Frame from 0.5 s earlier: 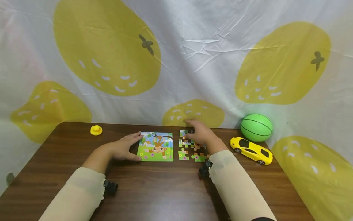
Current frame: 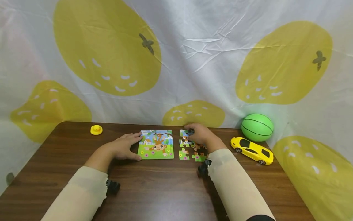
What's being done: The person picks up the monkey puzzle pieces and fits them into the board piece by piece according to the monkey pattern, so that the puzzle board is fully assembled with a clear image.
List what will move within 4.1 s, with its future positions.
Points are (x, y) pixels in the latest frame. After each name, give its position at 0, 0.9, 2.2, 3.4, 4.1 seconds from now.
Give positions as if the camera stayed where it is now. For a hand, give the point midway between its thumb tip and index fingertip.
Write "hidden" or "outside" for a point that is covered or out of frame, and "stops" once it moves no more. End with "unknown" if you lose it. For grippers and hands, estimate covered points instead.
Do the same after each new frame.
puzzle corner piece with sky and leaves: (185, 133) (183, 132) (148, 135) stops
right hand: (186, 131) (185, 131) (156, 133) (151, 134) (165, 127)

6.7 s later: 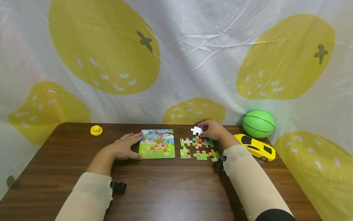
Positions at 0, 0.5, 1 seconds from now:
blue puzzle edge piece with monkey tail: (196, 131) (194, 128) (179, 129)
right hand: (199, 130) (196, 126) (182, 125)

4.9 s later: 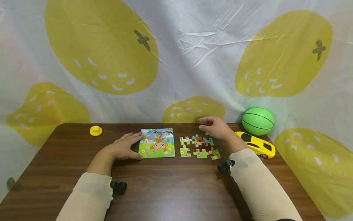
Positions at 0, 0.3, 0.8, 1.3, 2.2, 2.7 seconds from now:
blue puzzle corner piece with branch: (207, 133) (207, 131) (207, 131) (206, 130) (204, 129) (191, 128)
right hand: (200, 123) (206, 125) (207, 129) (206, 129) (205, 125) (193, 123)

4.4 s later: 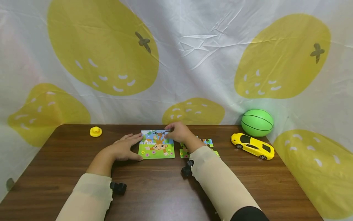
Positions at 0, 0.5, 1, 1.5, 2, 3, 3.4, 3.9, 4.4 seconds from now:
puzzle edge piece with little house: (184, 142) (184, 142) (184, 142) (184, 142) (184, 142) (185, 141) (185, 141) (180, 140) (165, 139)
right hand: (167, 132) (166, 134) (173, 130) (184, 132) (188, 137) (186, 139) (187, 137) (182, 135) (167, 134)

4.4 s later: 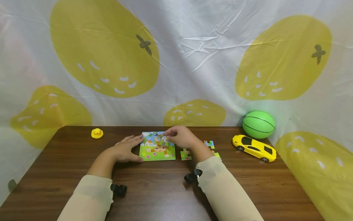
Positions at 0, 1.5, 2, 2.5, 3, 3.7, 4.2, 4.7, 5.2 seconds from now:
puzzle edge piece with little house: (166, 141) (147, 143) stops
right hand: (168, 136) (153, 140) (151, 141) (151, 142) (151, 141) (180, 134) (197, 134) (199, 140) (199, 141)

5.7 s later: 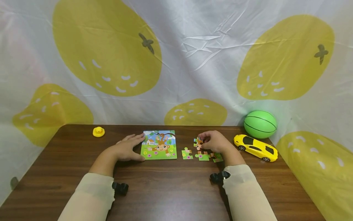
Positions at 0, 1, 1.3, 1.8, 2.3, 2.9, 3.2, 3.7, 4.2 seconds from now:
puzzle piece with monkey face: (198, 144) (197, 143) (190, 141) (172, 139) (160, 143) stops
right hand: (200, 139) (198, 141) (193, 138) (175, 136) (163, 139) (163, 141) (163, 141) (163, 141) (166, 137)

